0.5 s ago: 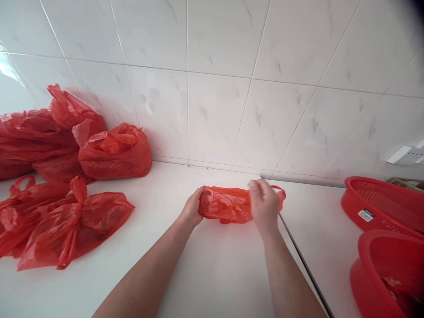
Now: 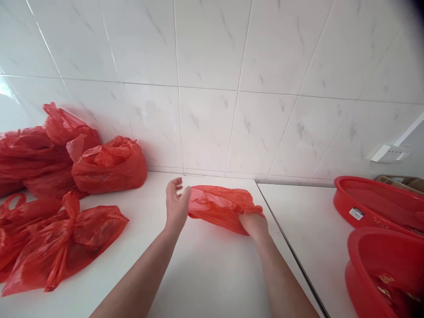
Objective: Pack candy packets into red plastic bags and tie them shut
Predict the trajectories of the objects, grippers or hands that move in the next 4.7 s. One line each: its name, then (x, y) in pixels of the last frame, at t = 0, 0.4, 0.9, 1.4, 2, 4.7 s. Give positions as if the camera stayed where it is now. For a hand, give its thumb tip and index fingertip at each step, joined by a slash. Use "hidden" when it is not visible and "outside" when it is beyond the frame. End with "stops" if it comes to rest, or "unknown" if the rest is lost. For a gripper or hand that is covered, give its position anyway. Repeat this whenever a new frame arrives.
red plastic bag: (222, 215) (219, 220) (222, 226) (227, 223) (225, 225) hidden
handful of candy packets: hidden hidden (411, 298) (411, 298) (411, 298) (359, 248)
left hand: (194, 193)/(192, 186) (217, 222)/(223, 212) (204, 231)/(218, 219) (216, 249)/(221, 261) (216, 251)/(223, 254) unknown

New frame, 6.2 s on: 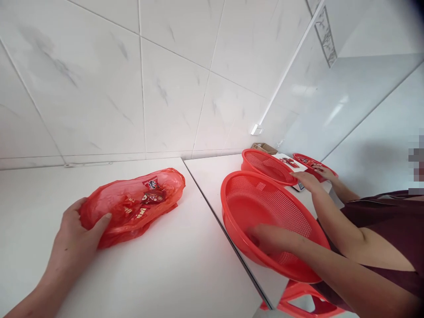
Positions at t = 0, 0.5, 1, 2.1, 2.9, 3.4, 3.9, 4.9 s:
red plastic bag: (132, 207) (136, 205) (132, 208) (128, 208) (127, 198) (130, 245) (115, 275) (137, 263)
handful of candy packets: (144, 200) (144, 200) (144, 200) (140, 208) (144, 214) hidden hidden hidden
left hand: (109, 209)/(85, 199) (101, 214)/(81, 200) (95, 220)/(78, 201) (77, 183)/(72, 179) outside (78, 146)/(69, 160) (137, 175)/(136, 157) (119, 202)/(123, 207)

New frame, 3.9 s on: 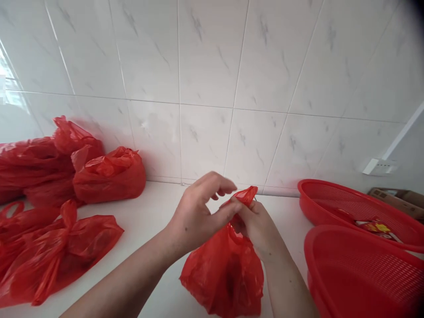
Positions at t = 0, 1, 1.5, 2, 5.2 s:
left hand: (240, 205)/(241, 194) (217, 218)/(219, 223) (210, 240)/(207, 248) (211, 263)/(212, 222) (114, 155)/(108, 151)
right hand: (231, 198)/(240, 223) (233, 215)/(220, 201) (241, 205)/(239, 202) (244, 210)/(243, 218) unknown

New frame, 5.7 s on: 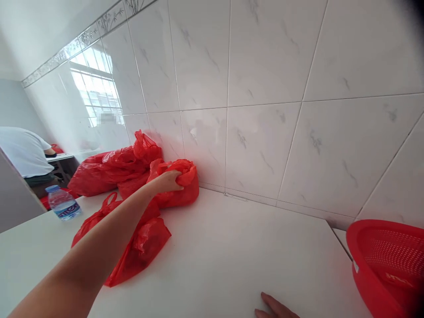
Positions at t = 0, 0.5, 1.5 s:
red plastic bag: (182, 172) (242, 206) (274, 270)
left hand: (180, 179)/(178, 179) (233, 216)/(232, 213) (236, 243)/(229, 228)

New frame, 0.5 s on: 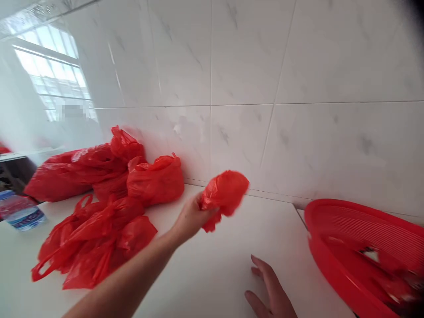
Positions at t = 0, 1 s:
red plastic bag: (224, 196) (251, 247)
left hand: (216, 206)/(215, 203) (219, 230)/(213, 218)

